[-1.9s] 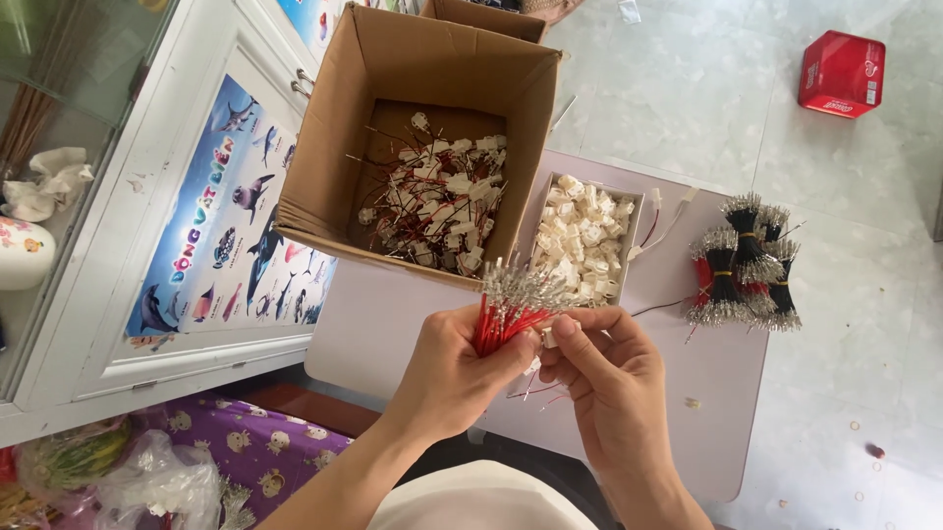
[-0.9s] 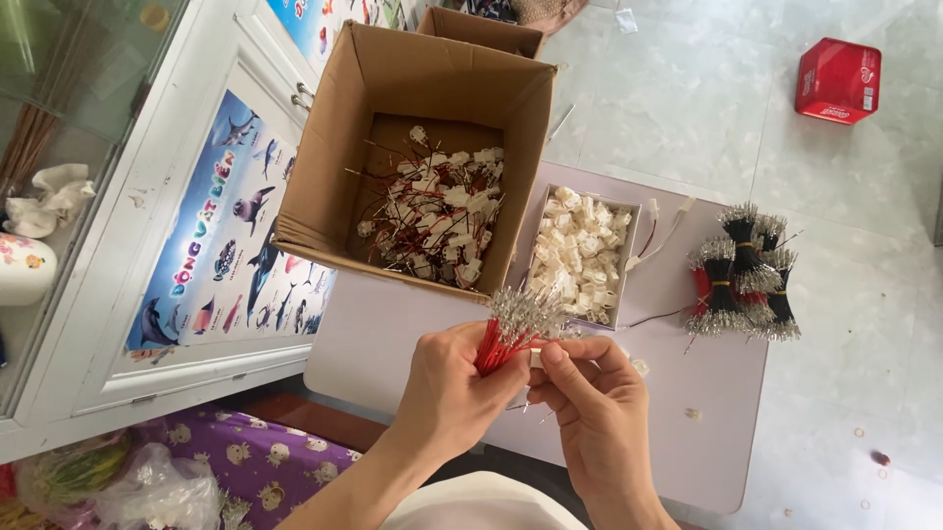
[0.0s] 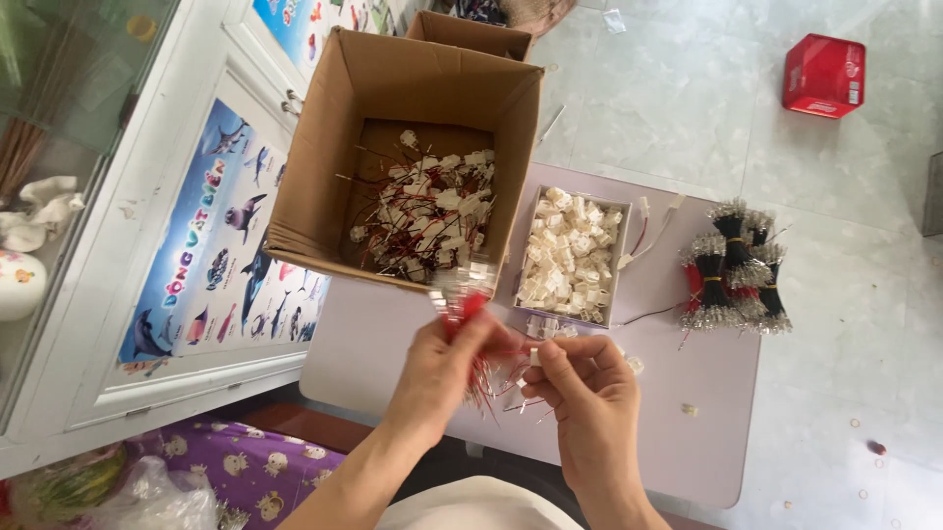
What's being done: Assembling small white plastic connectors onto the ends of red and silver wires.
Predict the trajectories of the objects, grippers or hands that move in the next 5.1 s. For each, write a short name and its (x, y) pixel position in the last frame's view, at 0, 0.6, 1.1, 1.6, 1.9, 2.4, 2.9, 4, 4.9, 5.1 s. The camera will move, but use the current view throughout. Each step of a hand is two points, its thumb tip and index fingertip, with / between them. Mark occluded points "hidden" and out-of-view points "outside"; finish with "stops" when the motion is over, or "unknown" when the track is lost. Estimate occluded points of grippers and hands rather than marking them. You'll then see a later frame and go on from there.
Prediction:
bundle of red wires with silver tips: (464, 312) (414, 310) (509, 347) (498, 357) (471, 313) (477, 316) (487, 317) (517, 343) stops
small white plastic connector: (535, 355) (573, 354) hidden hidden hidden hidden hidden hidden hidden hidden
small white plastic connector: hidden hidden hidden hidden hidden (587, 287) (592, 318) (599, 336) (586, 341) (583, 345)
left hand: (496, 331)/(507, 345) (449, 312)/(467, 333) (521, 341)/(533, 366) (544, 365)/(550, 358) (488, 309)/(507, 334) (523, 328)/(530, 334) (535, 335)/(536, 347) (544, 360)/(545, 340) (542, 350)/(540, 337) (543, 352)/(540, 343)
right hand: (555, 350)/(555, 350) (584, 346)/(585, 347) (578, 337)/(527, 321) (557, 334)/(514, 316) (597, 281)/(596, 265) (581, 289)/(588, 272) (609, 333)/(585, 293) (602, 351)/(595, 312) (601, 351)/(598, 314) (585, 358)/(583, 317)

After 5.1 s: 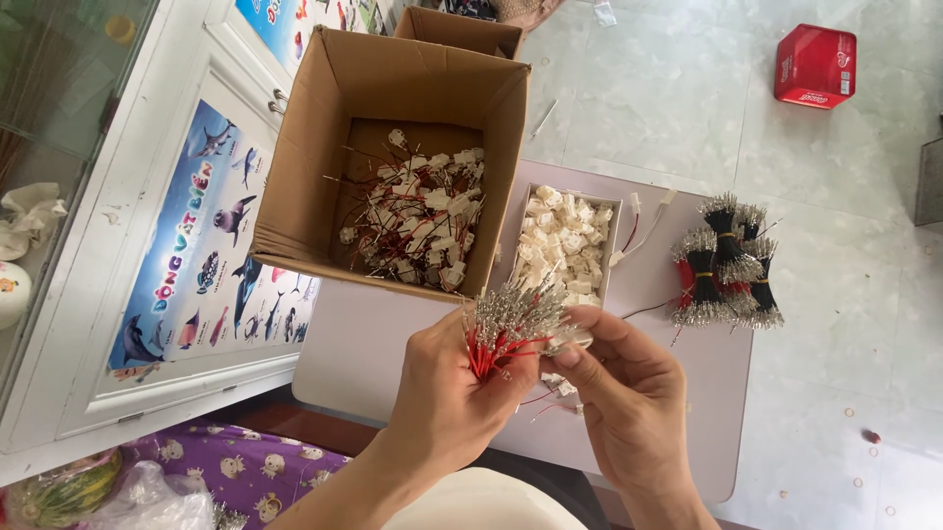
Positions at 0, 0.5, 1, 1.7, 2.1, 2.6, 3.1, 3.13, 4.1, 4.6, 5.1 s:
bundle of red wires with silver tips: (501, 336) (424, 308) (471, 323) (490, 337) (492, 335) (484, 336) (497, 334) (498, 334) (450, 306) (471, 317) (489, 335)
small white plastic connector: hidden hidden (587, 298) (586, 354) (568, 355) (551, 365) (550, 364) (551, 364) hidden hidden hidden
left hand: (527, 349)/(524, 340) (448, 305)/(474, 313) (505, 341)/(503, 352) (526, 358)/(521, 372) (521, 359)/(517, 367) (514, 358)/(506, 371) (522, 357)/(511, 372) (522, 358)/(511, 372) (478, 323)/(478, 337) (512, 348)/(509, 358) (514, 355)/(508, 346)
right hand: (570, 353)/(569, 312) (581, 362)/(580, 344) (578, 303)/(588, 290) (592, 369)/(576, 341) (569, 369)/(556, 334) (551, 371)/(534, 349) (545, 376)/(529, 359) (545, 376)/(528, 362) (562, 297)/(566, 278) (583, 321)/(545, 303) (601, 338)/(567, 305)

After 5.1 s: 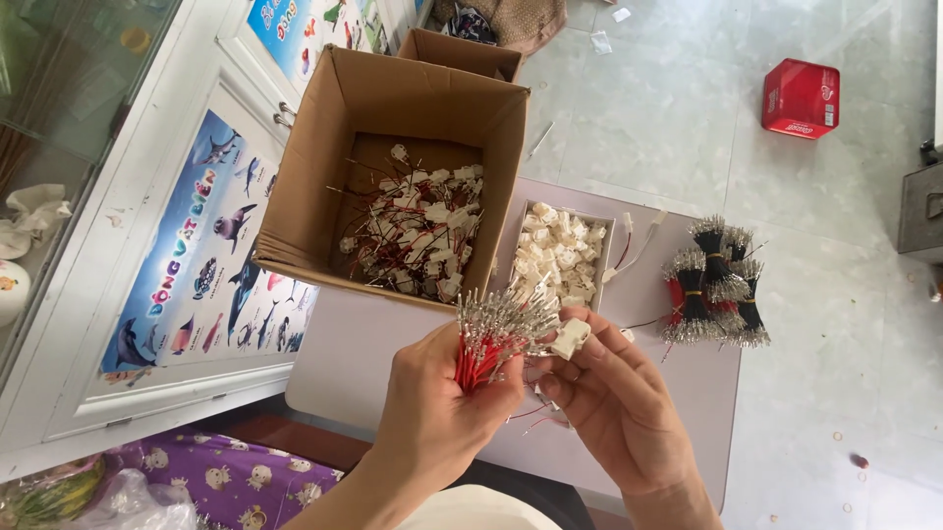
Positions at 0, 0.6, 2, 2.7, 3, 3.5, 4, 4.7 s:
bundle of red wires with silver tips: (492, 339) (491, 340) (472, 333) (490, 348) (460, 328) (441, 310) (440, 322) (504, 340)
small white plastic connector: (570, 339) (558, 338) (551, 342) (548, 348) (573, 357) hidden hidden hidden
small white plastic connector: hidden hidden hidden hidden hidden hidden (590, 253) (589, 355)
left hand: (516, 358)/(510, 350) (515, 349)/(505, 345) (509, 352)/(509, 350) (514, 357)/(512, 353) (497, 342)/(506, 350) (465, 314)/(464, 347) (474, 335)/(469, 353) (530, 368)/(526, 367)
right hand: (600, 345)/(568, 312) (575, 346)/(555, 316) (569, 354)/(557, 323) (562, 362)/(546, 330) (584, 367)/(572, 342) (593, 312)/(601, 302) (585, 254)/(583, 241) (612, 349)/(578, 343)

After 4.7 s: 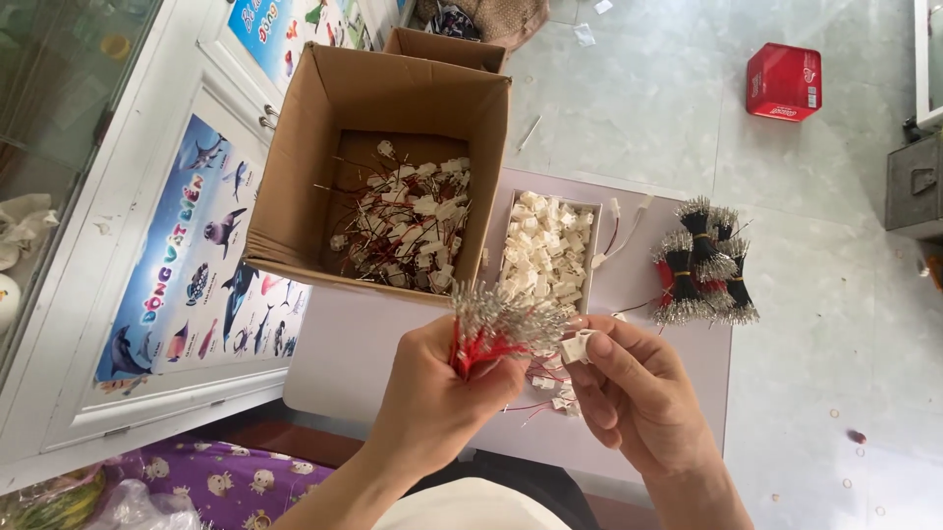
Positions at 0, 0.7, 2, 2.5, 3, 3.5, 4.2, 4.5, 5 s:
bundle of red wires with silver tips: (492, 336) (485, 337) (436, 305) (464, 319) (475, 328) (480, 328) (483, 332) (486, 339) (494, 342)
small white plastic connector: (578, 347) (560, 339) hidden hidden hidden hidden hidden hidden hidden
small white plastic connector: hidden hidden (593, 272) (548, 326) (555, 329) (541, 338) (534, 350) (524, 356) (532, 355)
left hand: (518, 362)/(514, 361) (503, 369)/(498, 359) (473, 322)/(474, 332) (500, 344)/(502, 346) (509, 349)/(499, 367) (511, 347)/(499, 370) (510, 355)/(505, 363) stops
right hand: (599, 341)/(567, 336) (591, 328)/(553, 329) (581, 275)/(586, 267) (559, 332)/(543, 290) (576, 322)/(568, 312) (564, 330)/(562, 319) (551, 341)/(551, 331) (545, 347)/(547, 336) (553, 350)/(557, 339)

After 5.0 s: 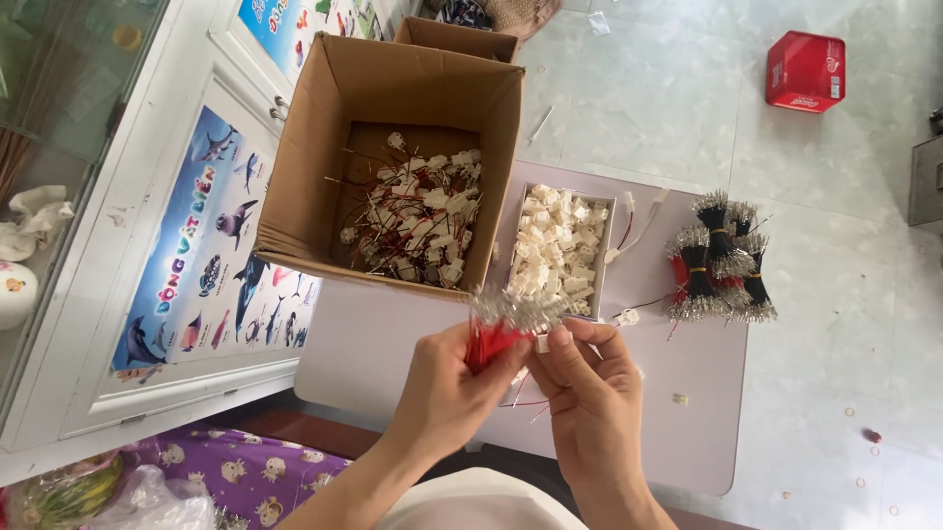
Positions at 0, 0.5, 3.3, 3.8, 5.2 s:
bundle of red wires with silver tips: (504, 330) (428, 291) (416, 291) (396, 293) (413, 298)
small white plastic connector: (542, 343) (587, 352) hidden hidden hidden
small white plastic connector: hidden hidden hidden (526, 296) (511, 314)
left hand: (519, 342)/(512, 350) (467, 301)/(486, 309) (464, 309)/(465, 336) (439, 308)/(443, 315) (450, 304)/(457, 300)
right hand: (563, 338)/(568, 328) (602, 343)/(602, 336) unknown

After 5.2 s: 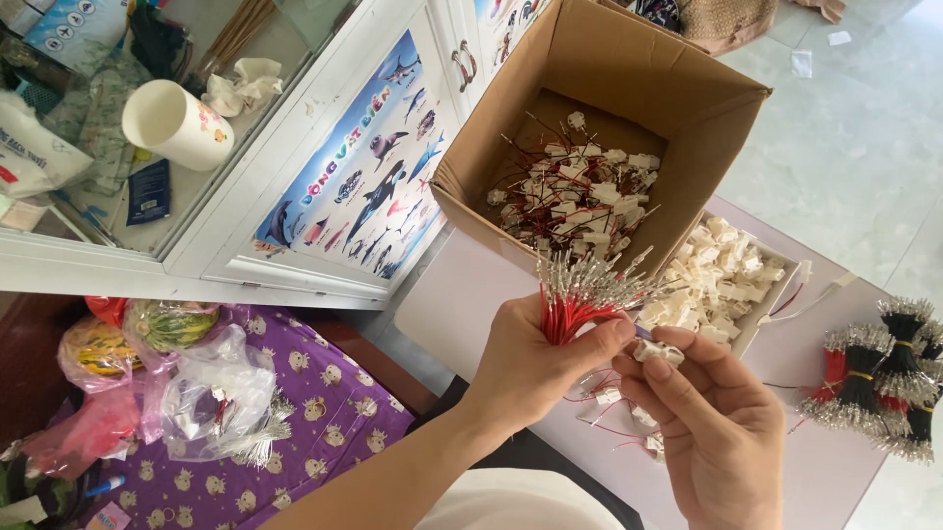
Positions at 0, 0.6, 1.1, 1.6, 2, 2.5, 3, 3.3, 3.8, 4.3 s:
bundle of red wires with silver tips: (578, 303) (587, 311) (599, 317) (565, 292) (563, 295) (583, 299) (621, 335) (615, 337) (623, 339) (562, 298)
small white plastic connector: hidden hidden hidden hidden hidden (712, 333) (689, 343) (673, 348) (669, 353) hidden
left hand: (621, 327)/(622, 323) (629, 326)/(621, 331) (628, 337)/(628, 341) (591, 297)/(592, 312) (602, 318)/(597, 332) (626, 338)/(628, 337) (639, 358)/(636, 344) (639, 365)/(638, 353) (630, 358)/(636, 345) (597, 314)/(610, 325)
right hand: (664, 366)/(659, 334) (671, 362)/(665, 335) (678, 377)/(672, 353) (737, 389)/(746, 382) (725, 302)/(727, 279) (725, 343)/(724, 312) (716, 352)/(690, 326) (695, 354)/(684, 344) (684, 357)/(684, 354) (725, 397)/(726, 393)

